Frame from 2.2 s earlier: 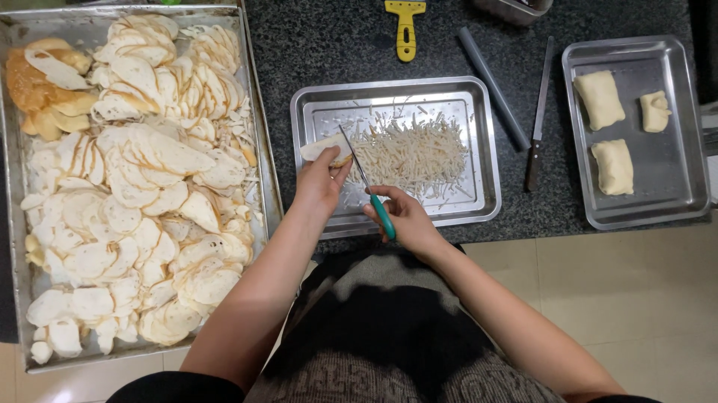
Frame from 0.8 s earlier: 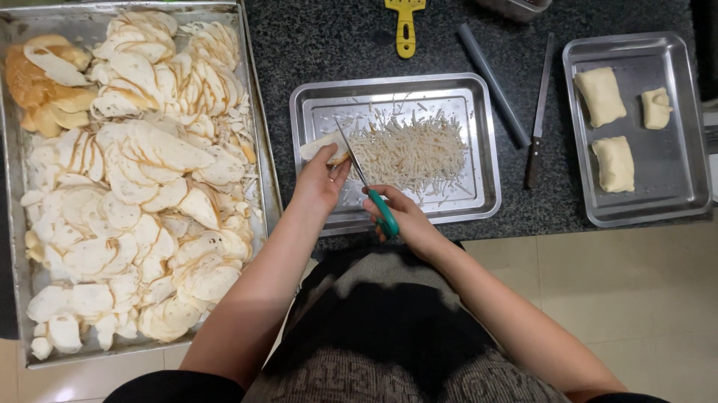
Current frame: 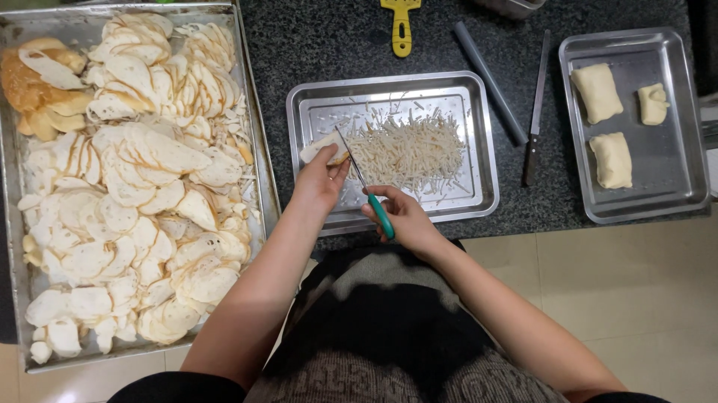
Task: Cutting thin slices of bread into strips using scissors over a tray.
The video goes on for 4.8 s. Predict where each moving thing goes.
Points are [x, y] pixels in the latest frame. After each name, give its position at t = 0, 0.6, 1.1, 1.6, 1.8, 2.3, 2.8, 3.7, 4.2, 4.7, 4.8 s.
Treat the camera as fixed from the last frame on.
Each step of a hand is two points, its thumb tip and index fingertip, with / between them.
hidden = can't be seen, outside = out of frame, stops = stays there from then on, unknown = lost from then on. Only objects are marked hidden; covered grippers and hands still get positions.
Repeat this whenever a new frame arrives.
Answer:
teal-handled scissors: [367, 189] [365, 197] [372, 198] [390, 202] [392, 199] [381, 196] stops
thin bread slices bunch: [323, 147] [325, 152] [326, 157] [336, 165] [336, 162] [332, 157] [327, 156] stops
left hand: [335, 142]/[329, 148] [339, 147]/[336, 149] [339, 153]/[337, 154] [347, 157]/[344, 158] [347, 154]/[343, 154] [340, 150]/[339, 151] stops
right hand: [364, 209]/[366, 194] [356, 215]/[365, 195] [366, 220]/[372, 197] [388, 223]/[387, 200] [387, 222]/[388, 198] [377, 218]/[381, 197] stops

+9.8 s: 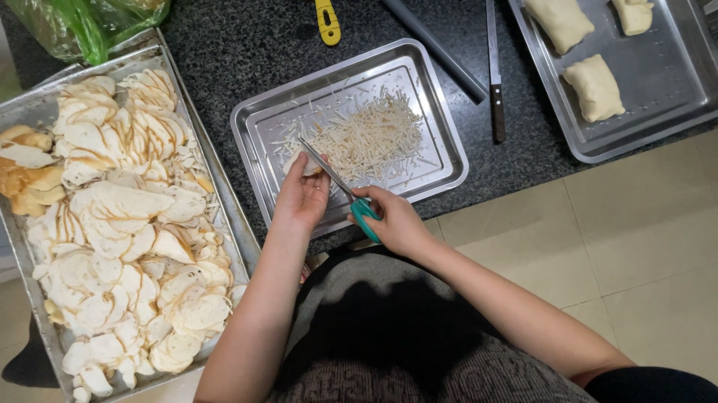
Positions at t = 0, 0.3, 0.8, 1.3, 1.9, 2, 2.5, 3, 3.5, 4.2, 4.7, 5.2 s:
right hand: [350, 221]/[354, 194] [352, 221]/[354, 197] [343, 221]/[351, 195] [345, 220]/[352, 193] [341, 226]/[349, 200] [342, 226]/[350, 200] [358, 181]/[343, 198] [343, 202]/[347, 199] [340, 221]/[347, 191] [342, 219]/[347, 187] stops

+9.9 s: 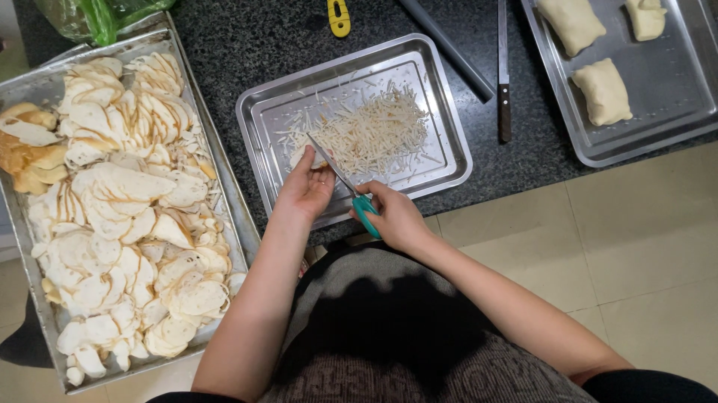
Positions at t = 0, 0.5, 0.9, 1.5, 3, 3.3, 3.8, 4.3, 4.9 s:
teal-handled scissors: [355, 193] [349, 190] [349, 191] [369, 176] [347, 190] stops
right hand: [353, 216]/[358, 195] [343, 217]/[352, 192] [347, 217]/[352, 191] [360, 186]/[368, 183] [343, 217]/[348, 189] [341, 216]/[347, 190] [344, 215]/[349, 189] stops

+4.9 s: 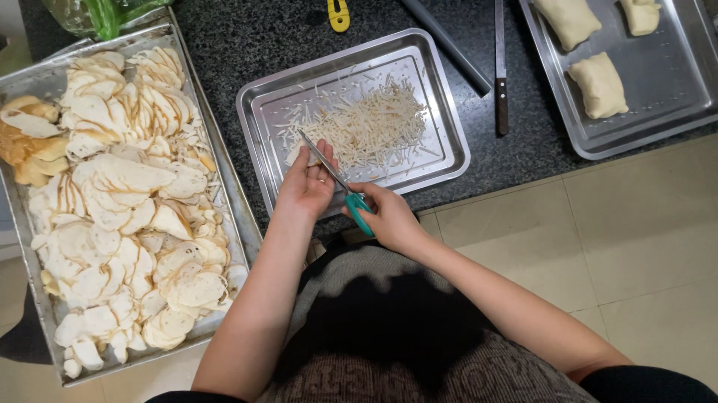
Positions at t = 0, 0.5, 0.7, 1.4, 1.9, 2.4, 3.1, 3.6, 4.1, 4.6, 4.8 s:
thin bread slices bunch: [298, 154] [298, 155] [295, 157] [293, 154] [293, 134] [301, 150] [302, 154] [304, 155] stops
left hand: [303, 145]/[313, 147] [302, 145]/[314, 150] [301, 147]/[313, 152] [299, 148]/[307, 160] [303, 140]/[307, 147] [307, 144]/[312, 147] [302, 149]/[309, 150] [307, 147]/[313, 150] stops
right hand: [347, 212]/[349, 189] [341, 210]/[347, 189] [339, 215]/[348, 192] [349, 195]/[351, 202] [345, 202]/[351, 194] [340, 214]/[348, 192] stops

